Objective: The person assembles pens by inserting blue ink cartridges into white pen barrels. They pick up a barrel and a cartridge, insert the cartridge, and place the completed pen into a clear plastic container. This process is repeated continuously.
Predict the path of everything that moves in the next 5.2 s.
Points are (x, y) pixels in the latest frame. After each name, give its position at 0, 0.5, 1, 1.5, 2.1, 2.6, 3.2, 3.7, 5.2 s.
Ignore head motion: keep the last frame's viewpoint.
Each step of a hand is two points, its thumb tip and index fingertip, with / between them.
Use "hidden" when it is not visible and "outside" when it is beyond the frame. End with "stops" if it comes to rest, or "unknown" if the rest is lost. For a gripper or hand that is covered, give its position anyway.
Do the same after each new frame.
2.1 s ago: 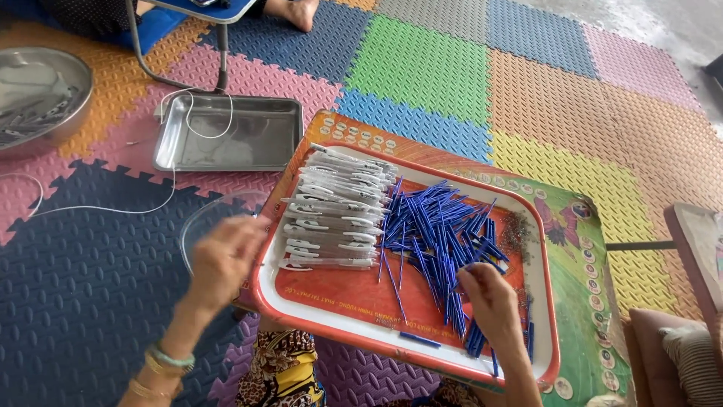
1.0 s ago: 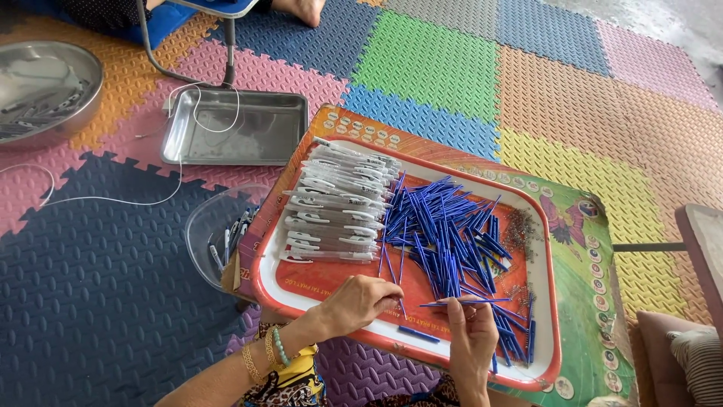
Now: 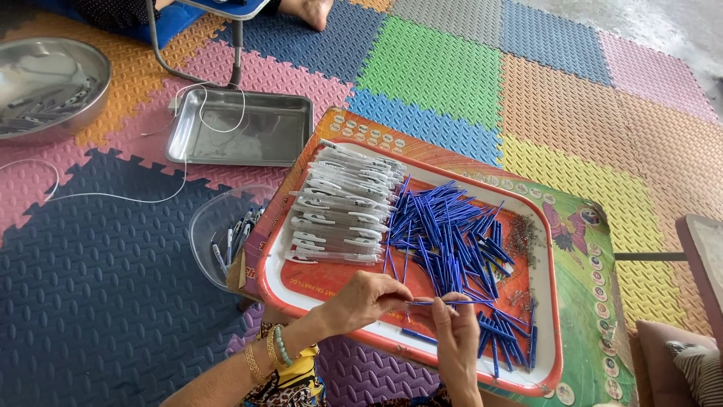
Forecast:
thin blue ink cartridge: (452, 302) (453, 303) (448, 306) (475, 302) (459, 301) (446, 300) (446, 301) (445, 302) (426, 270)
white pen barrel: (333, 257) (333, 257) (333, 257) (333, 257) (333, 257) (333, 257) (333, 257) (333, 257) (389, 280)
left hand: (408, 307)/(413, 299) (408, 305)/(406, 299) (410, 305)/(407, 290) (396, 298)/(401, 281) (400, 296)/(404, 281) (394, 289)/(394, 279) (395, 290)/(394, 281) (399, 294)/(399, 285) (391, 289)/(397, 275)
right hand: (439, 303)/(436, 301) (443, 302)/(440, 301) (445, 303)/(439, 302) (465, 299)/(463, 296) (430, 296)/(416, 301) (446, 300)/(439, 291) (446, 301)/(437, 293) (441, 301)/(431, 292) (435, 294)/(443, 253)

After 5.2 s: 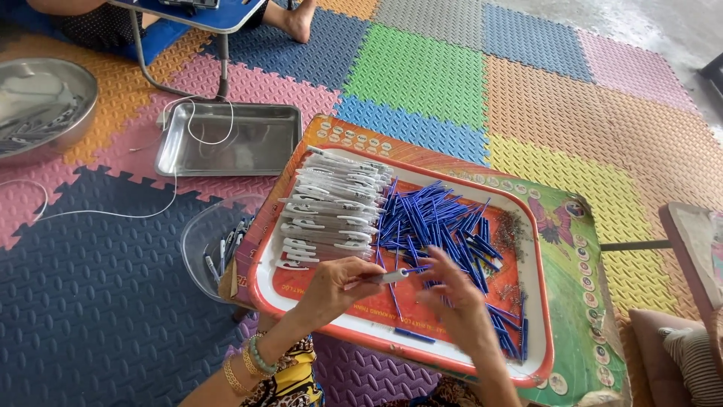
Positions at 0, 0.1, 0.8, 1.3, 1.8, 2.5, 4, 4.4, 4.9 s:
white pen barrel: (378, 279) (379, 277) (387, 283) (390, 290) (386, 290) (390, 292) (271, 250) hidden hidden
short dark blue pen tube: hidden hidden (492, 268) (455, 268) (437, 273) (436, 276) (291, 235) hidden hidden
left hand: (381, 289)/(386, 275) (379, 288)/(386, 273) (388, 295)/(399, 269) (390, 295)/(409, 277) (389, 296)/(409, 278) (394, 300)/(411, 282) (276, 256)/(293, 250) (222, 238)/(211, 213) (395, 322)/(397, 312)
right hand: (425, 292)/(431, 252) (463, 277)/(466, 254) (479, 274)/(474, 267) (450, 273)/(443, 263) (429, 278)/(418, 272) (432, 279)/(428, 269) (405, 290)/(406, 279) (424, 297)/(410, 284) (455, 310)/(451, 305)

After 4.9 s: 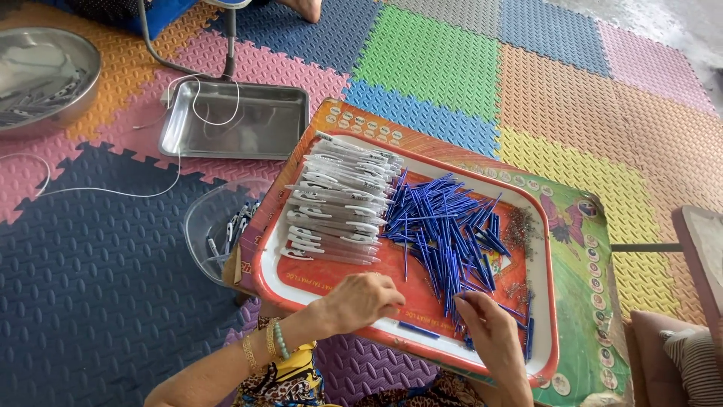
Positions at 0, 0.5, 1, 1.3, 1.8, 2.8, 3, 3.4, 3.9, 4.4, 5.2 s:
thin blue ink cartridge: (486, 302) (460, 305) (450, 302) (441, 308) (448, 304) (460, 317) (482, 306) (446, 284) hidden hidden hidden
white pen barrel: (328, 257) (328, 257) (328, 257) (328, 257) (341, 256) (377, 269) (396, 279) (391, 292) (388, 283) stops
short dark blue pen tube: hidden hidden hidden hidden hidden hidden hidden hidden (494, 267) (463, 278) (448, 278)
left hand: (397, 315)/(399, 305) (398, 306)/(402, 299) (402, 309)/(407, 301) (399, 309)/(402, 295) (346, 264)/(345, 258) (352, 251)/(345, 236) (359, 265)/(332, 224) (398, 302)/(406, 280) (397, 293)/(406, 272) (401, 288)/(410, 265) (399, 289)/(411, 267)
right hand: (458, 306)/(454, 301) (447, 309)/(447, 304) (437, 304)/(439, 301) (418, 310)/(420, 307) (432, 303)/(432, 301) (423, 300)/(425, 301) (442, 293)/(445, 292) (441, 287)/(446, 265) (496, 277)/(496, 263) (469, 276)/(456, 262) (456, 287)/(453, 270)

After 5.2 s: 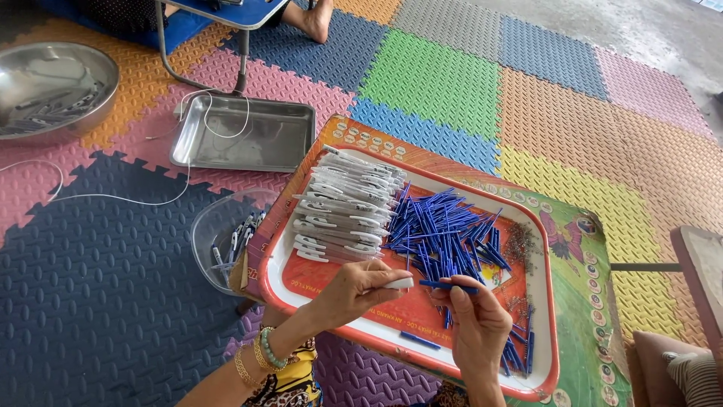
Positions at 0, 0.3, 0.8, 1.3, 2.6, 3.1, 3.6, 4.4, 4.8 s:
white pen barrel: (390, 285) (389, 288) (389, 288) (390, 287) (385, 285) (386, 281) (294, 236) hidden hidden
short dark blue pen tube: (447, 286) (443, 288) (439, 287) (438, 284) (431, 281) (425, 276) (314, 231) hidden hidden
left hand: (399, 295)/(412, 274) (397, 298)/(409, 280) (399, 301)/(409, 283) (400, 299)/(408, 279) (397, 296)/(405, 279) (397, 293)/(404, 272) (306, 251)/(312, 230) (308, 239)/(313, 226) (411, 296)/(416, 292)
right hand: (454, 295)/(452, 278) (449, 296)/(447, 279) (441, 291)/(437, 273) (437, 284)/(432, 272) (431, 283)/(426, 272) (427, 284)/(438, 266) (463, 286)/(465, 268) (432, 301)/(430, 286) (409, 305)/(418, 295)

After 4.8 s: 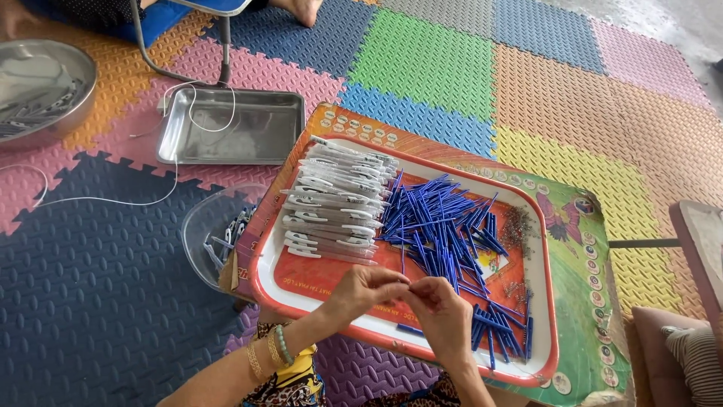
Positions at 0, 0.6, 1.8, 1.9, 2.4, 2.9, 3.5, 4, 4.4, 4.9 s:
white pen barrel: hidden hidden hidden hidden hidden (346, 259) (362, 257) (381, 256) (378, 259) (377, 260)
short dark blue pen tube: hidden hidden hidden hidden hidden hidden hidden hidden (493, 246) (463, 255)
small bunch of white pen barrels: (330, 249) (330, 249) (328, 256) (328, 258) (325, 278) (307, 290) stops
left hand: (405, 290)/(410, 285) (380, 278)/(384, 271) (341, 268)/(344, 244) (333, 267)/(338, 241) (340, 258)/(338, 242) (344, 265)/(345, 252) (361, 262)/(366, 251) (387, 259)/(396, 231) (382, 260)/(394, 239) (385, 268)/(397, 248)
right hand: (403, 298)/(412, 288) (410, 277)/(408, 266) (406, 278)/(400, 273) (407, 277)/(401, 271) (405, 273)/(401, 267) (400, 266)/(397, 259) (401, 260)/(396, 253) (478, 238)/(477, 232) (491, 254)/(496, 253) (456, 268)/(457, 241)

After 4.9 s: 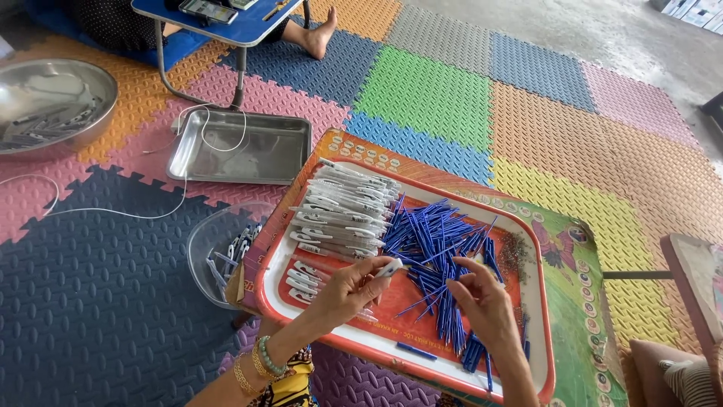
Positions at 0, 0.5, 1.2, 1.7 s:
short dark blue pen tube: (461, 275) (451, 272) (424, 280) (416, 283)
left hand: (387, 282)/(398, 264) (391, 287)/(400, 267) (401, 297)/(407, 278) (404, 294)/(405, 282)
right hand: (454, 287)/(456, 261) (445, 275)/(446, 269) (439, 277)/(436, 267) (426, 281)/(423, 272)

